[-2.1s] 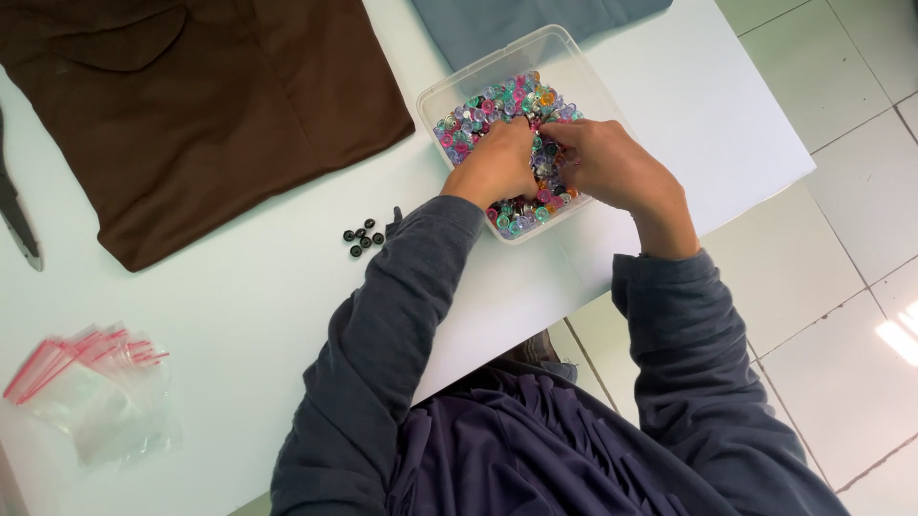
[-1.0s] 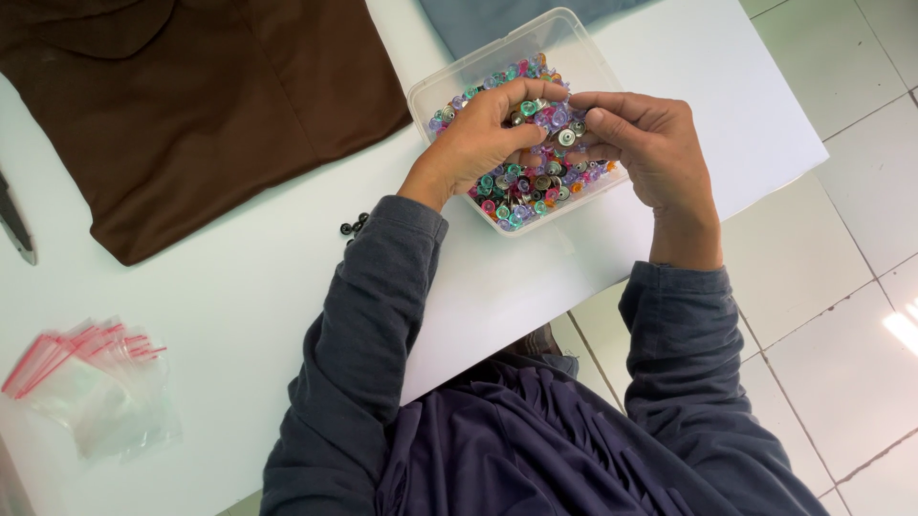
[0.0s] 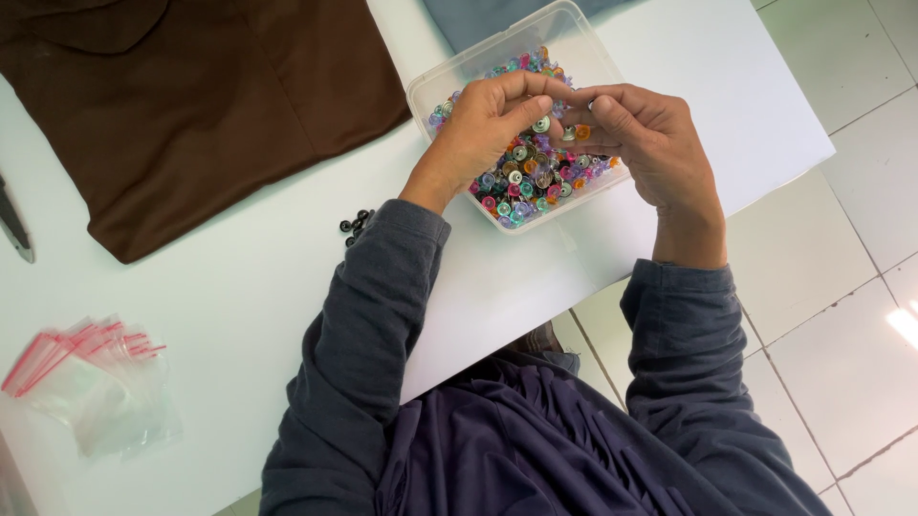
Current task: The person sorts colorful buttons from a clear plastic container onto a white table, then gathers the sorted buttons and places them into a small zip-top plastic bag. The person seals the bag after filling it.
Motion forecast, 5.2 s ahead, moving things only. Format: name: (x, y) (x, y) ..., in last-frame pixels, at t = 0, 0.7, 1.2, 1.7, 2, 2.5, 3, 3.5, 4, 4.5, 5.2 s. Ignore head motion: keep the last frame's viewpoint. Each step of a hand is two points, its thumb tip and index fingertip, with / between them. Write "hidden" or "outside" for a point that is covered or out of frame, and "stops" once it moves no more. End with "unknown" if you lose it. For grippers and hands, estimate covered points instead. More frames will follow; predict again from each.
small clear zip-top bag with red seal: (76, 387) (76, 387) (76, 387) (76, 387) (76, 387) (76, 387) (76, 387) (76, 387) (76, 387) (80, 391) (110, 372)
small black button: hidden hidden hidden (488, 167) (362, 229) (370, 221) (372, 219) (350, 233) hidden hidden hidden
left hand: (550, 101)/(575, 97) (565, 115)/(579, 123) (578, 128)/(572, 132) (475, 172)/(481, 182) (334, 236)/(328, 200) (377, 244)/(353, 209) (379, 240)/(356, 209) (348, 238)/(324, 207) (26, 437)/(8, 423) (34, 425)/(2, 411) (74, 399)/(83, 394)
right hand: (595, 102)/(565, 99) (571, 133)/(572, 111) (575, 133)/(570, 111) (483, 174)/(486, 154) (364, 234)/(356, 218) (376, 223)/(362, 209) (376, 223)/(359, 206) (364, 227)/(343, 226) (130, 363)/(99, 374) (89, 360)/(54, 350) (106, 364)/(87, 365)

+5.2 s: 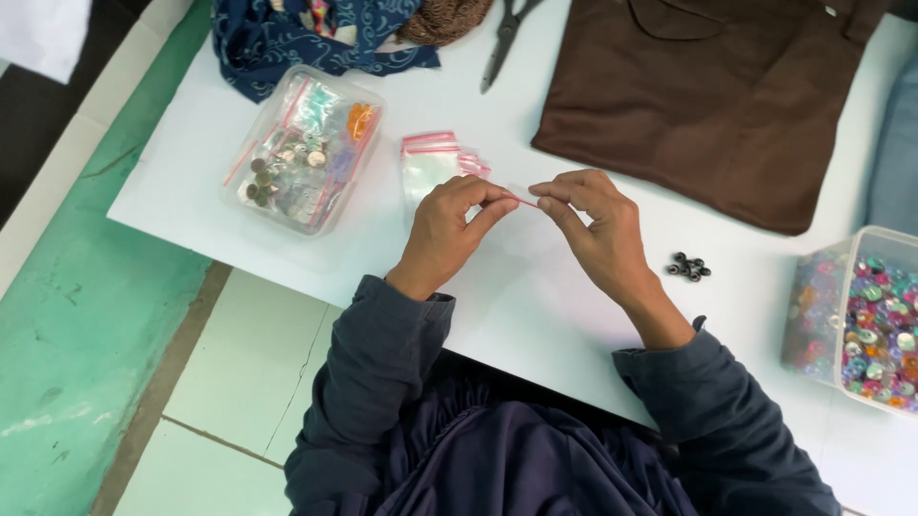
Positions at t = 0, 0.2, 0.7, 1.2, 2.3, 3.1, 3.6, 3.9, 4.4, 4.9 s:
small clear zip-top bag with red seal: (525, 205) (599, 213) (820, 245) (777, 269) hidden (713, 244) (696, 253) (709, 254) (729, 245) (754, 235)
left hand: (514, 202)/(512, 203) (594, 210)/(592, 207) (813, 278)/(806, 267) (791, 295)/(774, 296) (805, 290)/(771, 303) (664, 218)/(680, 248) (670, 244)/(669, 263) (683, 255)/(684, 270) (694, 263)/(698, 279) (739, 248)/(731, 252)
right hand: (541, 200)/(533, 191) (610, 225)/(609, 219) (751, 277)/(772, 285) (769, 298)/(779, 308) (801, 277)/(799, 287) (713, 259)/(715, 255) (724, 253)/(735, 247) (720, 261)/(722, 260) (733, 259)/(719, 258) (795, 265)/(743, 256)

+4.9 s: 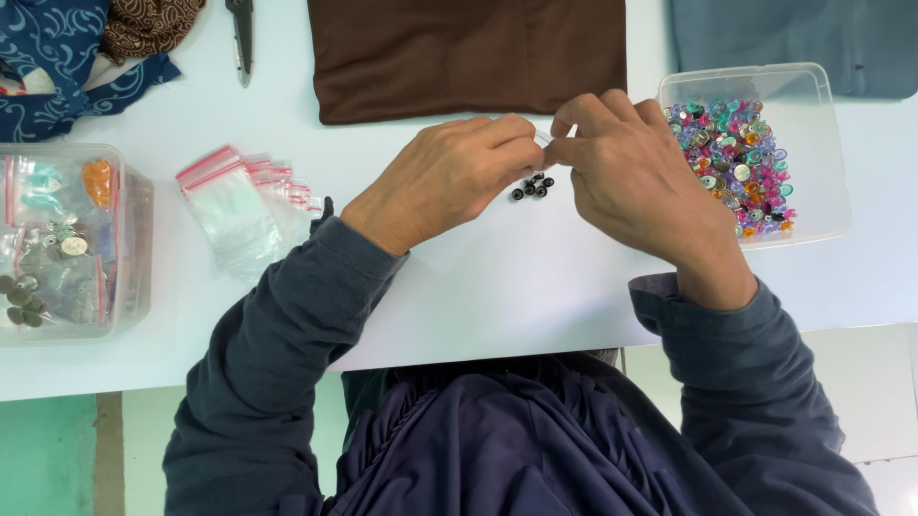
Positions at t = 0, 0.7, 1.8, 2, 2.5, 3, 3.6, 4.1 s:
small clear zip-top bag with red seal: (539, 140) (497, 103) (502, 133) (500, 138) (489, 121) (477, 101) (493, 162) (501, 168)
small black button: hidden hidden hidden hidden hidden (547, 182) (547, 182) (552, 163)
left hand: (527, 163)/(519, 171) (457, 112)/(484, 125) (476, 142)/(502, 151) (464, 136)/(496, 150) (517, 163)/(520, 172) (467, 110)/(470, 105) (494, 157)/(496, 160) (502, 172)/(504, 173)
right hand: (593, 153)/(549, 161) (550, 175)/(537, 160) (521, 140)/(518, 122) (544, 129)/(532, 119) (568, 155)/(543, 162) (568, 152)/(557, 143) (561, 194)/(552, 173) (566, 167)/(559, 155)

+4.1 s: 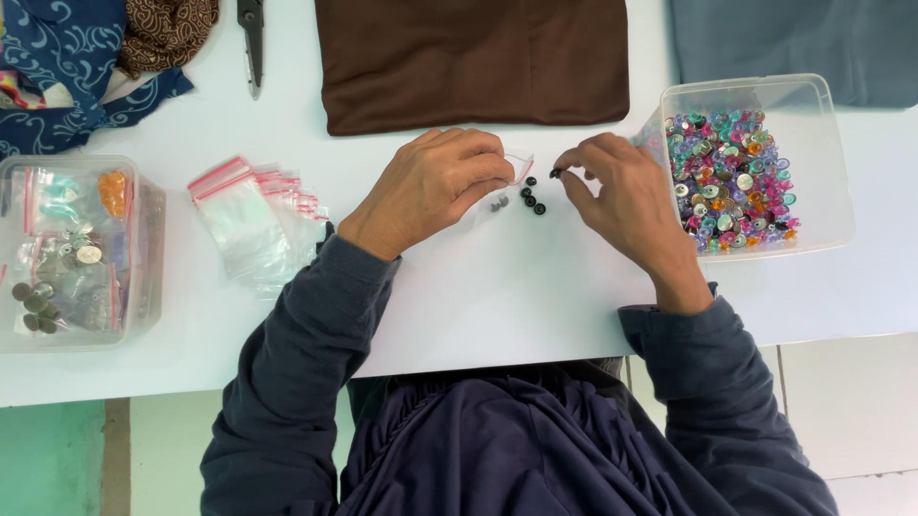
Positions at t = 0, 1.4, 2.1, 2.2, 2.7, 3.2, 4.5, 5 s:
small clear zip-top bag with red seal: (505, 179) (503, 162) (495, 146) (490, 133) (511, 150) (514, 183) (514, 194) (508, 179)
small black button: (531, 181) (552, 156) hidden hidden hidden hidden hidden hidden
small black button: (539, 209) (539, 209) (539, 209) (539, 209) (546, 203) (510, 157) hidden hidden
small black button: (525, 192) (525, 192) (525, 192) (525, 192) (525, 192) hidden (529, 149) hidden
left hand: (506, 183)/(508, 183) (495, 168)/(507, 168) (488, 160)/(496, 159) (476, 144)/(491, 141) (488, 166)/(508, 165) (507, 184)/(512, 185) (507, 192)/(515, 193) (501, 183)/(506, 184)
right hand: (569, 177)/(562, 166) (554, 170)/(552, 150) (553, 182)/(547, 169) (549, 202)/(546, 190) (549, 211)/(548, 197) (521, 147)/(526, 129) (525, 158)/(533, 136) (527, 149)/(527, 132)

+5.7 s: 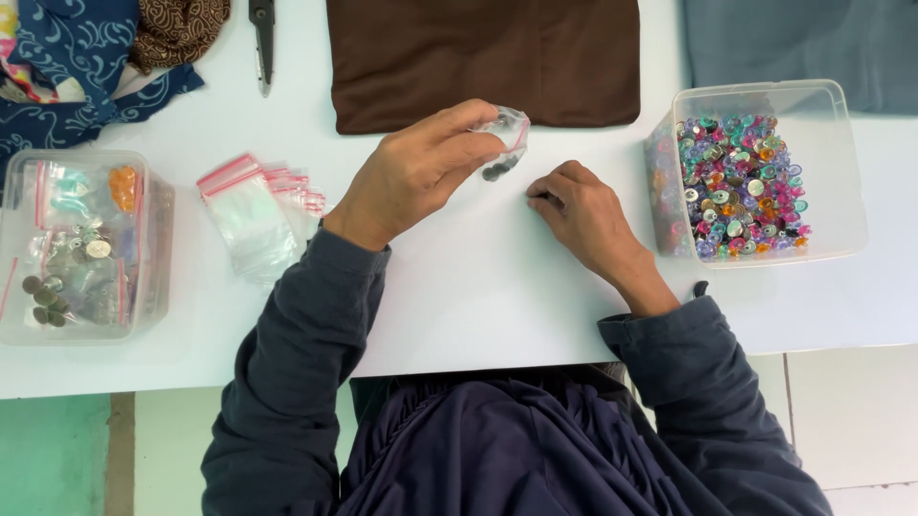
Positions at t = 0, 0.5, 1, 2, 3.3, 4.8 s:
small clear zip-top bag with red seal: (502, 142) (520, 187) (530, 181) (533, 179) (520, 167) (533, 167)
small black button: (542, 196) (550, 155) hidden hidden hidden hidden
left hand: (490, 150)/(500, 151) (523, 189)/(519, 190) (522, 181)/(522, 183) (533, 194)/(526, 197) (527, 189)/(523, 187) (539, 204)/(533, 195)
right hand: (542, 203)/(537, 190) (547, 164)/(541, 129) (529, 202)/(522, 172) (544, 185)/(543, 189) (543, 165)/(537, 185) (547, 165)/(543, 166)

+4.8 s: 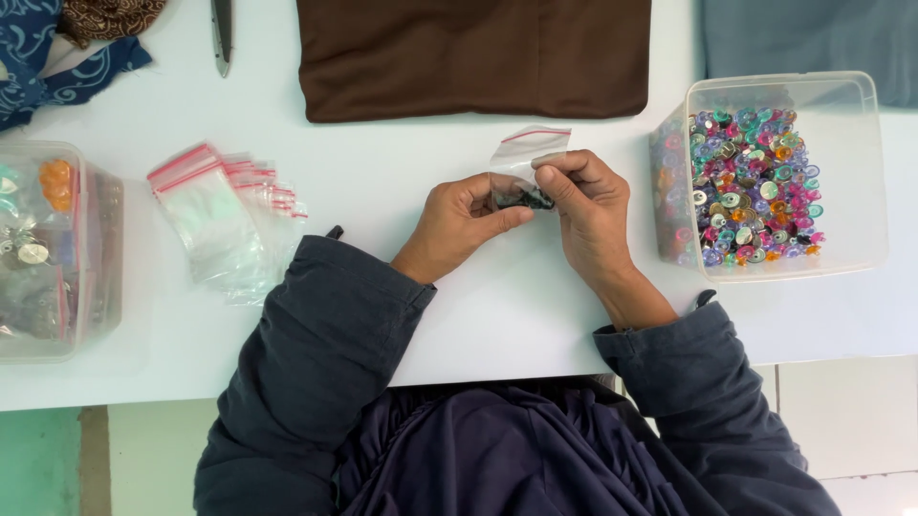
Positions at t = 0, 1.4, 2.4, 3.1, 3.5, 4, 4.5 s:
small clear zip-top bag with red seal: (526, 168) (540, 164) (507, 162) (518, 174) (524, 175) (537, 177) (539, 188)
left hand: (532, 211)/(526, 199) (524, 201)/(526, 201) (510, 183)/(510, 169) (512, 179)/(516, 193) (520, 189)/(519, 191) (530, 206)/(527, 203) (538, 224)/(535, 208)
right hand: (542, 166)/(538, 166) (535, 172)/(527, 165) (536, 178)/(530, 165) (539, 168)/(527, 178) (526, 179)/(521, 185) (549, 165)/(541, 170) (540, 175)/(532, 174)

